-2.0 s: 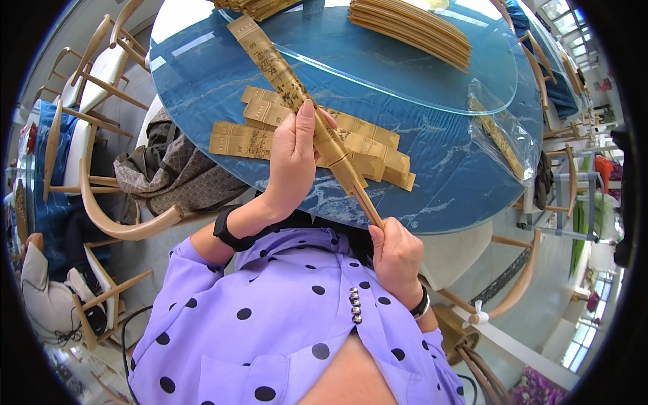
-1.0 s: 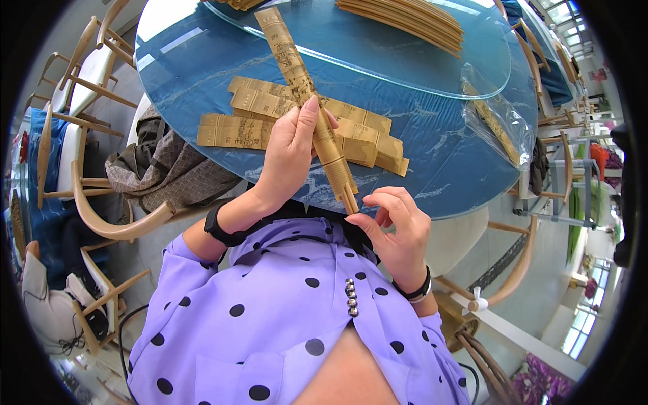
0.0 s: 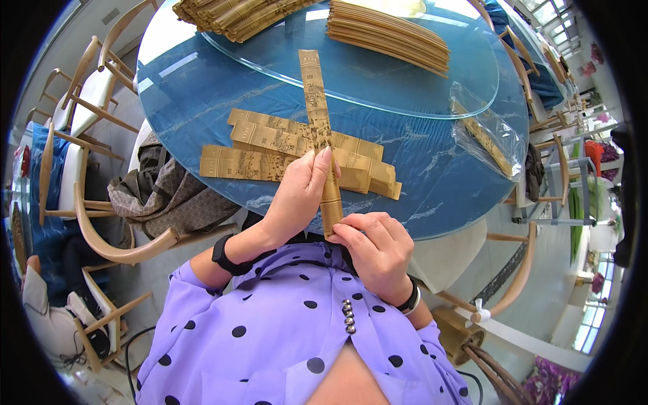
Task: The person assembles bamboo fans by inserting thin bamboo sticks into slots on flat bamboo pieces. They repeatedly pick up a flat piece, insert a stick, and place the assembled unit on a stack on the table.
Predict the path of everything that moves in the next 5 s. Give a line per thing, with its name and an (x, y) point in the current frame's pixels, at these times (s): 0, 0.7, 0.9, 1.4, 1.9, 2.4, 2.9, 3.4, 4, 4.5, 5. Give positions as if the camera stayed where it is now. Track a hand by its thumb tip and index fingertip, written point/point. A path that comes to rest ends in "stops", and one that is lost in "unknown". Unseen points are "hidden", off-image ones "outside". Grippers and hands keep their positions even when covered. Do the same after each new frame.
gold printed paper sleeve: (321, 137) (324, 136) (319, 136) (327, 65) outside outside hidden hidden hidden hidden hidden
gold printed paper sleeve: (273, 167) (273, 167) (273, 167) (273, 167) (273, 167) (273, 167) (273, 167) (273, 167) (284, 161) (327, 157) (278, 139)
pair of bamboo chopsticks: hidden hidden hidden hidden hidden (378, 51) (380, 64) (383, 74) (400, 74) (379, 176) (376, 224)
left hand: (326, 147)/(333, 172) (329, 142)/(333, 172) (325, 142)/(330, 172) (318, 88)/(299, 111) outside (245, 0)/outside (274, 142)/(278, 122) (332, 191)/(337, 167) (334, 184)/(346, 163) (318, 149)/(329, 118) (347, 165)/(354, 137)
right hand: (334, 238)/(341, 227) (336, 237)/(337, 222) (336, 239)/(333, 222) (348, 200)/(359, 183) (415, 77)/(418, 77) (393, 57)/(396, 49) (392, 71)/(400, 68) (392, 80)/(400, 72) (408, 86)/(419, 84) (396, 194)/(396, 201) (358, 229)/(379, 227)

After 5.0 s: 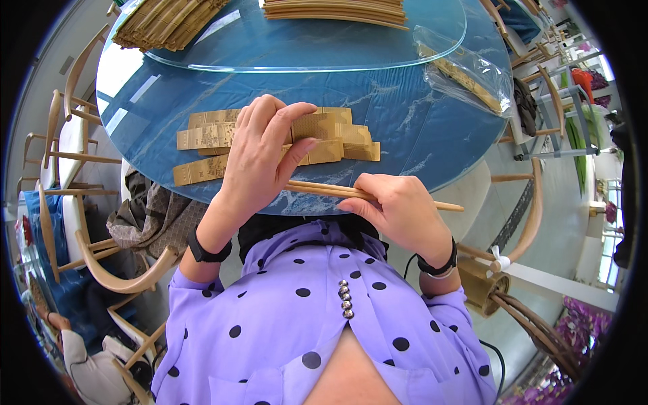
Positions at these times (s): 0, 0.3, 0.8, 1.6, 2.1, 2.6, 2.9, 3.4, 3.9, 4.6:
gold printed paper sleeve: (225, 135) (259, 138) (265, 133) (266, 131) (264, 124) (285, 124) (246, 115) (251, 124) (220, 153) (224, 160)
pair of bamboo chopsticks: (359, 194) (386, 134) (378, 149) (370, 149) (364, 145) (376, 137) (362, 150) (361, 154) (356, 169) (355, 166)
left hand: (311, 139)/(309, 109) (332, 175)/(333, 128) (333, 178)/(338, 136) (329, 179)/(344, 140) (324, 167)/(336, 131) (286, 144)/(300, 106) (306, 155)/(319, 115) (286, 148)/(296, 153) (318, 170)/(301, 171) (325, 185)/(319, 161)
right hand: (341, 204)/(364, 197) (362, 151)/(361, 151) (354, 165)/(346, 163) (343, 160)/(344, 162) (339, 157)/(339, 152) (351, 142)/(361, 143) (334, 149)/(332, 156) (332, 169)/(324, 175) (328, 181)/(317, 184) (326, 180)/(321, 172)

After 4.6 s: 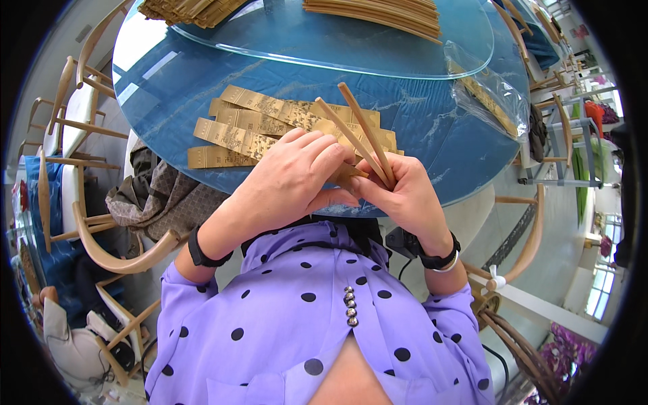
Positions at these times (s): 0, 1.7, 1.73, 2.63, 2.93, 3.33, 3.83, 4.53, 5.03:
gold printed paper sleeve: (263, 148) (245, 142) (244, 142) (246, 131) (239, 137) (280, 122) (267, 129) (265, 120) (269, 122)
pair of bamboo chopsticks: (381, 172) (423, 180) (423, 178) (423, 170) (408, 170) (393, 180) (381, 192) (371, 183) (360, 175)
left hand: (350, 187)/(348, 163) (341, 175)/(322, 154) (342, 175)/(323, 153) (344, 147)/(330, 143) (349, 136)/(335, 134) (319, 167)/(319, 173) (319, 159)/(326, 169) (295, 140)/(316, 150) (291, 131)/(319, 147)
right hand: (351, 182)/(346, 173) (413, 186)/(431, 162) (412, 187)/(430, 162) (404, 181)/(423, 156) (398, 177)/(408, 166) (384, 185)/(393, 175) (370, 199)/(380, 181) (355, 188)/(367, 169) (347, 180)/(359, 166)

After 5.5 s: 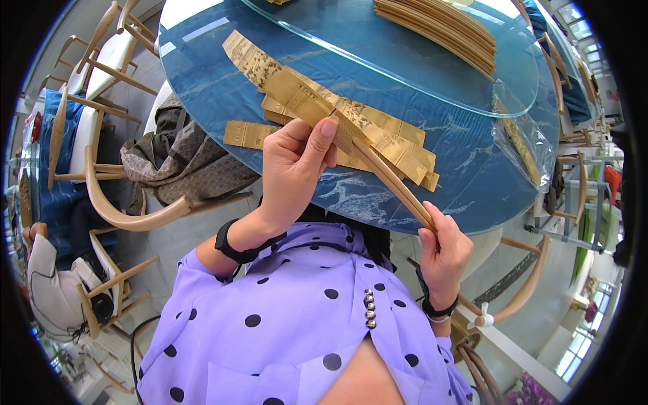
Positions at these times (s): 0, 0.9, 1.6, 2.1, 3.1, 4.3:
gold printed paper sleeve: (294, 94) (297, 100) (301, 96) (302, 95) (339, 115) (320, 109)
pair of bamboo chopsticks: (389, 178) (387, 188) (390, 191) (390, 195) (411, 231) (390, 221)
left hand: (327, 122)/(339, 140) (319, 114)/(348, 128) (330, 121)/(344, 145) (340, 135)/(344, 157) (370, 157)/(364, 178) (335, 110)/(360, 138)
right hand: (415, 223)/(425, 203) (403, 219)/(411, 197) (397, 216)/(409, 193) (406, 232)/(412, 216) (396, 227)/(407, 217) (382, 232)/(395, 222)

